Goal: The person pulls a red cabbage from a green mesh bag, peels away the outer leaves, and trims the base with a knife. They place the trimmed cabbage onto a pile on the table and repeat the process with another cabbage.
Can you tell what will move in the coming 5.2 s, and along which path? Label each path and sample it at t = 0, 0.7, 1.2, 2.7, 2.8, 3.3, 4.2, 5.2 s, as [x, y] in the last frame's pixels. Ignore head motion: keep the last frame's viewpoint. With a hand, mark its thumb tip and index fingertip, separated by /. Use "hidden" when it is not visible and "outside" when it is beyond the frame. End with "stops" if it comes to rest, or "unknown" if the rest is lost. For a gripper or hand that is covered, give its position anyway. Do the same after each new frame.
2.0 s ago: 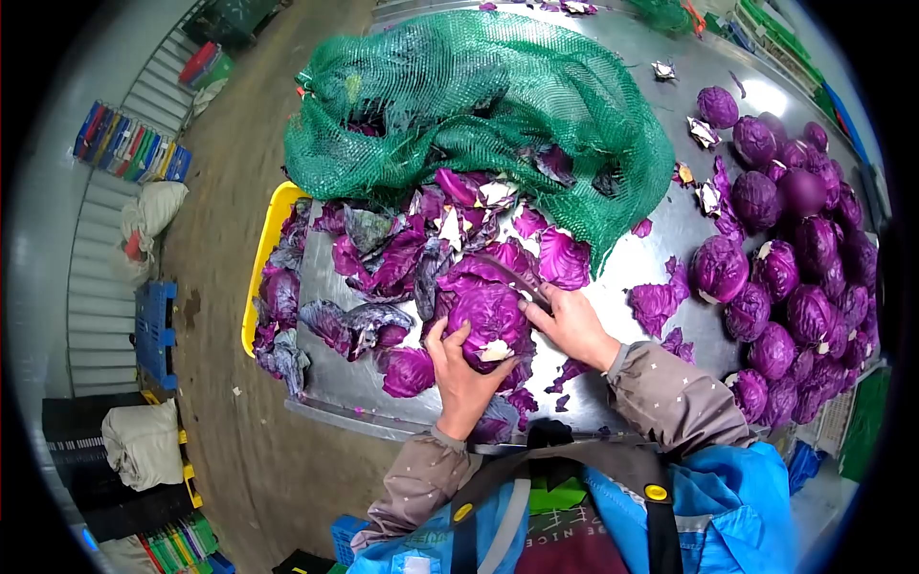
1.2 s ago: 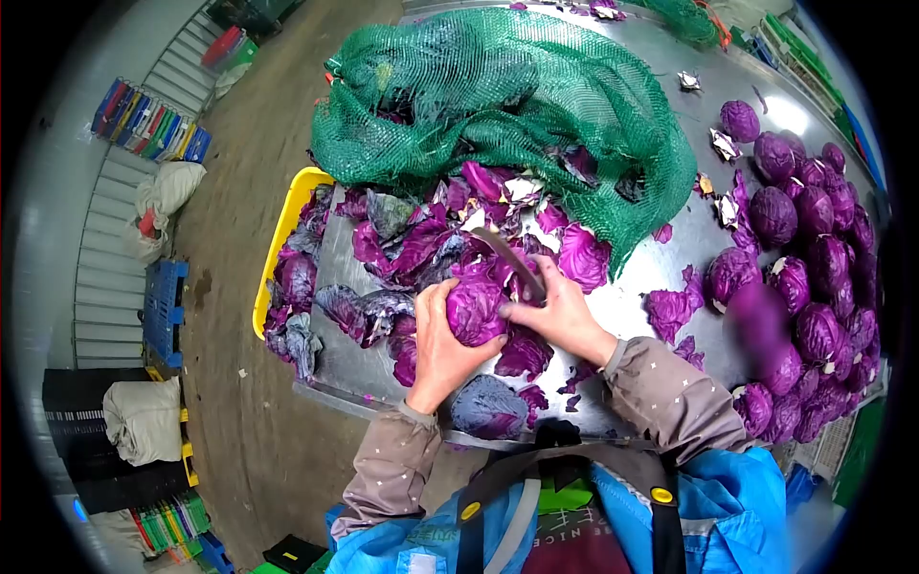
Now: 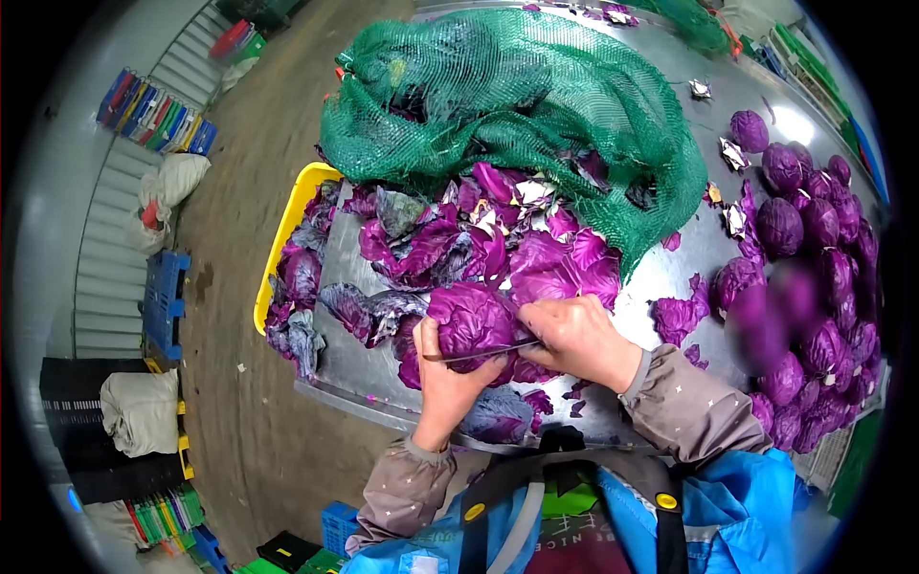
curved knife: [495, 349] [557, 261] [509, 280] [543, 275] [536, 297] [815, 329] [619, 141] [635, 122]
red cabbage: [471, 324] [457, 336] [496, 381] [491, 325] [507, 328] [783, 307] hidden hidden
red cabbage: hidden hidden hidden hidden hidden hidden [523, 82] [584, 131]
left hand: [499, 358]/[436, 311] [406, 336]/[449, 306] [433, 380]/[471, 327] [454, 327]/[478, 298] [501, 345]/[487, 296] [673, 339]/[644, 276] [505, 66]/[488, 35] [566, 150]/[541, 89]
right hand: [524, 348]/[532, 317] [543, 307]/[545, 269] [509, 342]/[505, 300] [548, 328]/[551, 249] [543, 347]/[540, 262] [796, 337]/[791, 316] [623, 163]/[610, 160] [623, 128]/[605, 143]

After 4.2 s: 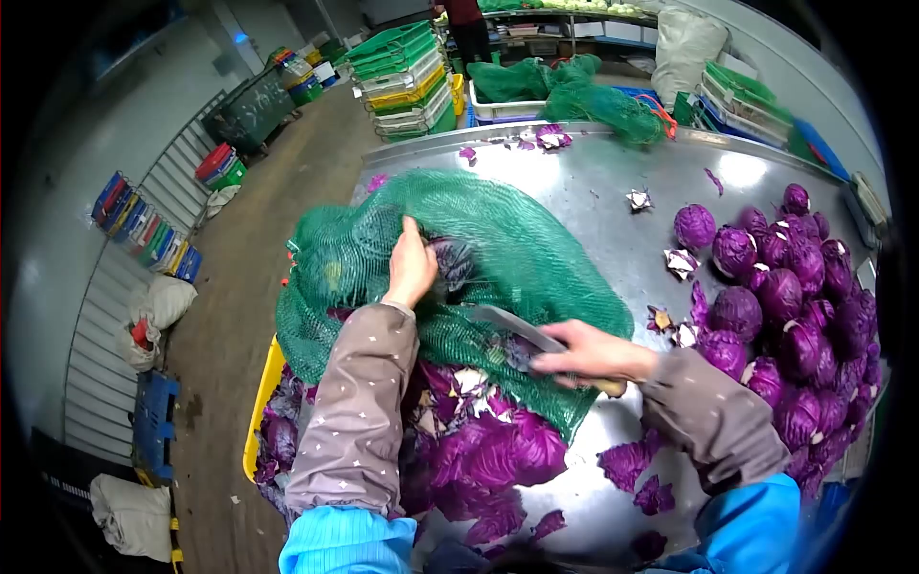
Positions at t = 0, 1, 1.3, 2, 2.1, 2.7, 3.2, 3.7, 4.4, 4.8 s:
curved knife: [534, 334] [557, 296] [540, 436] [484, 460] [477, 455] [476, 446] [520, 430] [341, 439] [412, 417] [388, 458]
red cabbage: [451, 265] [499, 331] [520, 482] [442, 459] [442, 458] [418, 481] [389, 488] [323, 538] [398, 495] [401, 497]
pile of loose cabbage leaves: [467, 438] [467, 438] [467, 438] [467, 438] [467, 438] [467, 438] [467, 438] [268, 453] [294, 459] [294, 459]
left hand: [431, 253]/[412, 220] [476, 366]/[446, 309] [528, 504]/[477, 452] [461, 481]/[395, 442] [461, 478]/[399, 442] [428, 510]/[381, 474] [352, 501]/[366, 479] [287, 540]/[300, 517] [393, 500]/[353, 465] [405, 499]/[373, 470]
right hand: [535, 362]/[529, 351] [542, 311]/[529, 324] [536, 473]/[530, 441] [516, 487]/[504, 467] [512, 475]/[504, 465] [488, 475]/[500, 466] [514, 466]/[522, 444] [336, 472]/[347, 454] [432, 454]/[417, 423] [424, 483]/[400, 462]

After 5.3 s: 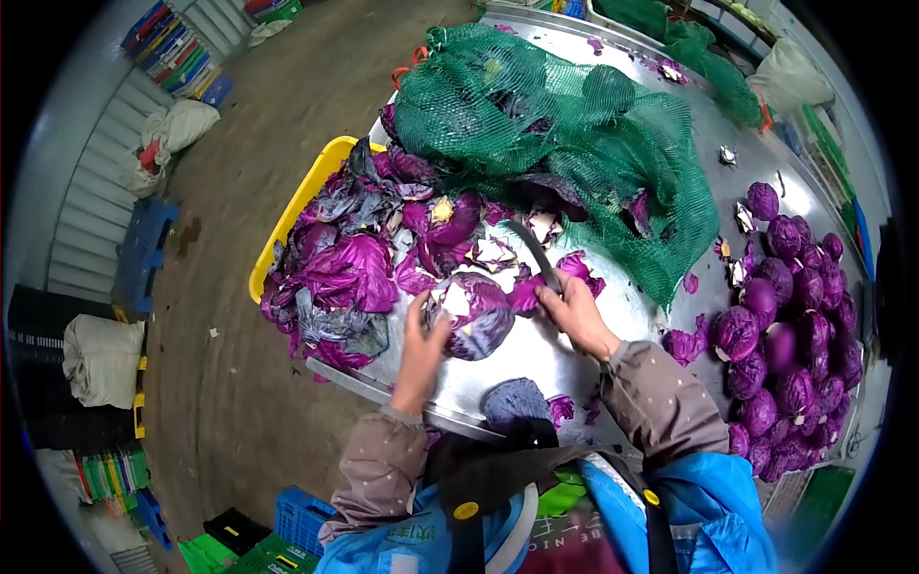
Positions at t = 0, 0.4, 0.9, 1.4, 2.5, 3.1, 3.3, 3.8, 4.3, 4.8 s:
curved knife: [541, 261] [550, 280] [506, 247] [532, 272] [501, 269] [532, 274] [558, 253] [489, 275] [489, 279] [532, 247]
red cabbage: [470, 316] [485, 327] [494, 324] [492, 325] [497, 306] [476, 320] [496, 323] [505, 314] [492, 318] [478, 329]
left hand: [460, 318]/[431, 289] [496, 347]/[449, 293] [506, 351]/[460, 293] [501, 348]/[461, 293] [522, 325]/[474, 276] [498, 346]/[438, 295] [516, 357]/[461, 289] [523, 346]/[475, 280] [512, 341]/[461, 287] [493, 360]/[444, 306]
right hand: [536, 293]/[535, 292] [559, 305]/[554, 274] [522, 263]/[517, 248] [534, 312]/[541, 305] [530, 280]/[508, 257] [540, 296]/[543, 275] [556, 279]/[559, 254] [512, 285]/[502, 264] [513, 292]/[519, 270] [538, 277]/[550, 245]

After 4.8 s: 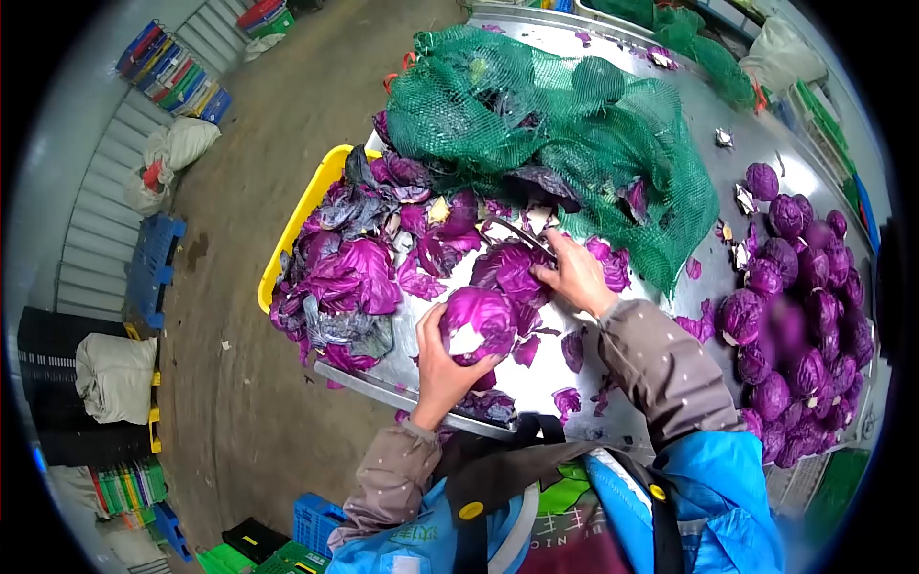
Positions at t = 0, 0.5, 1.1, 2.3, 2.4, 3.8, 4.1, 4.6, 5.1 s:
curved knife: [528, 241] [488, 292] [496, 286] [467, 315] [467, 319] [519, 267] [494, 265] [532, 253] [588, 299]
red cabbage: [478, 324] [472, 325] [465, 332] [462, 342] [463, 344] [466, 356] [483, 374] [490, 390] [458, 328]
left hand: [495, 354]/[444, 304] [491, 343]/[446, 293] [477, 344]/[433, 302] [464, 342]/[417, 319] [469, 343]/[419, 319] [425, 366]/[429, 314] [441, 390]/[459, 317] [439, 391]/[477, 317] [519, 382]/[523, 339]
right hand: [536, 270]/[546, 238] [501, 324]/[509, 302] [487, 317]/[498, 300] [484, 350]/[501, 325] [486, 351]/[503, 329] [505, 305]/[508, 288] [500, 320]/[500, 286] [554, 289]/[560, 281] [565, 348]/[559, 278]

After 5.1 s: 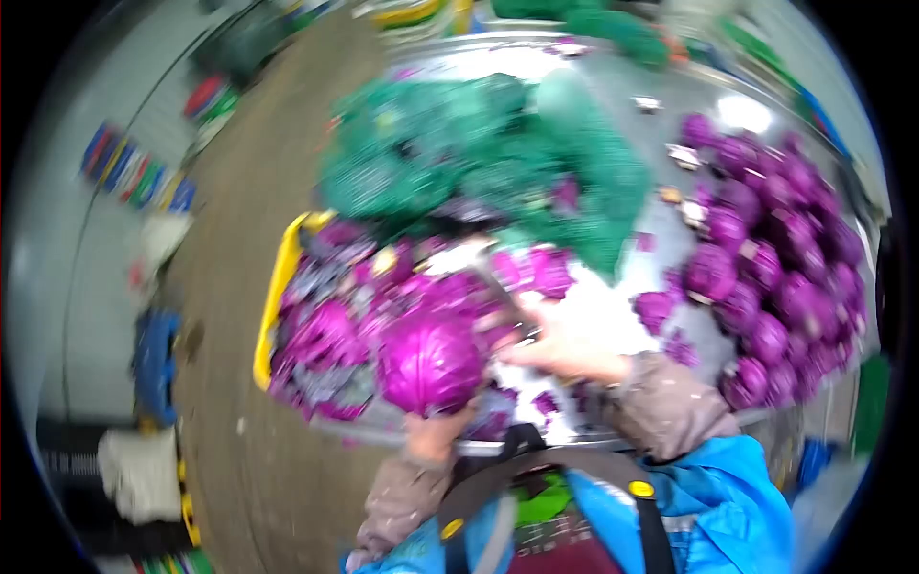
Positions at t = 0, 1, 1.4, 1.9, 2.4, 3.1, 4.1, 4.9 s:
curved knife: [510, 309] [536, 169] [541, 139] [531, 96] [585, 159] [528, 283] [468, 324] hidden
red cabbage: [429, 362] [759, 258] stops
red cabbage: [500, 98] [500, 98] [500, 98] [508, 92] [522, 186] [502, 306] [443, 323] [440, 351]
pile of loose cabbage leaves: [352, 316] [352, 316] [352, 316] [352, 316] [352, 316] [337, 304] [315, 304] [315, 304]
left hand: [478, 397]/[478, 358] [508, 243]/[508, 227] [493, 140]/[489, 118] [500, 87]/[488, 94] [511, 177]/[478, 153] [386, 310]/[376, 278] [464, 344]/[407, 305] [460, 378]/[403, 338]
right hand: [494, 359]/[481, 296] [789, 256]/[804, 244] [541, 158]/[540, 160] [522, 84]/[530, 95] [572, 158]/[564, 170] [522, 317]/[534, 276] [512, 336]/[502, 324] [546, 209]/[540, 191]

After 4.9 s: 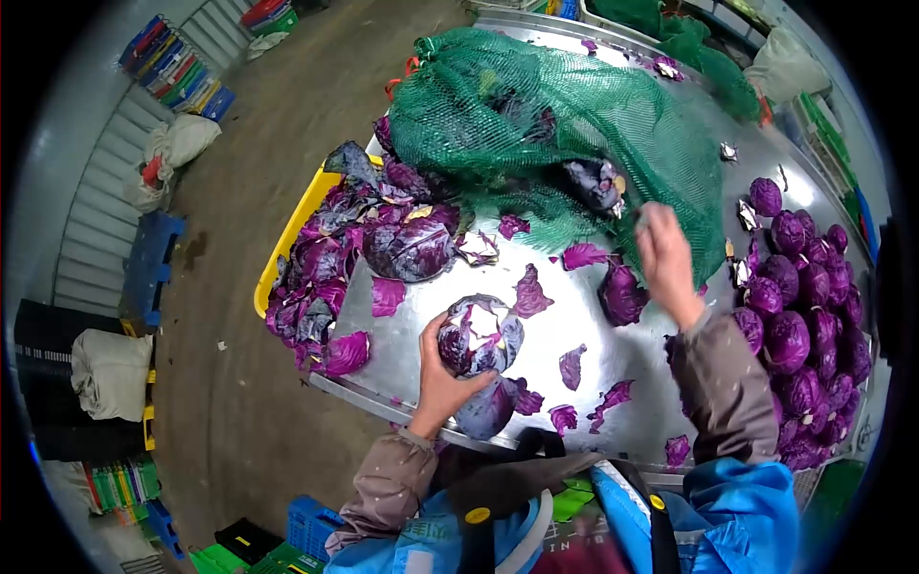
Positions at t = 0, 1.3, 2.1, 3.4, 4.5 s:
curved knife: hidden [538, 293] [531, 301] [519, 337] [501, 308]
red cabbage: [478, 337] [499, 335] [492, 338] [488, 342] [500, 334]
left hand: [493, 373]/[443, 314] [504, 375]/[457, 310] [510, 365]/[465, 312] [509, 365]/[455, 326] [525, 352]/[475, 304]
right hand: [639, 230]/[639, 210] [542, 316]/[542, 297] [535, 331]/[539, 323] [518, 355]/[514, 335] [527, 333]/[510, 300]

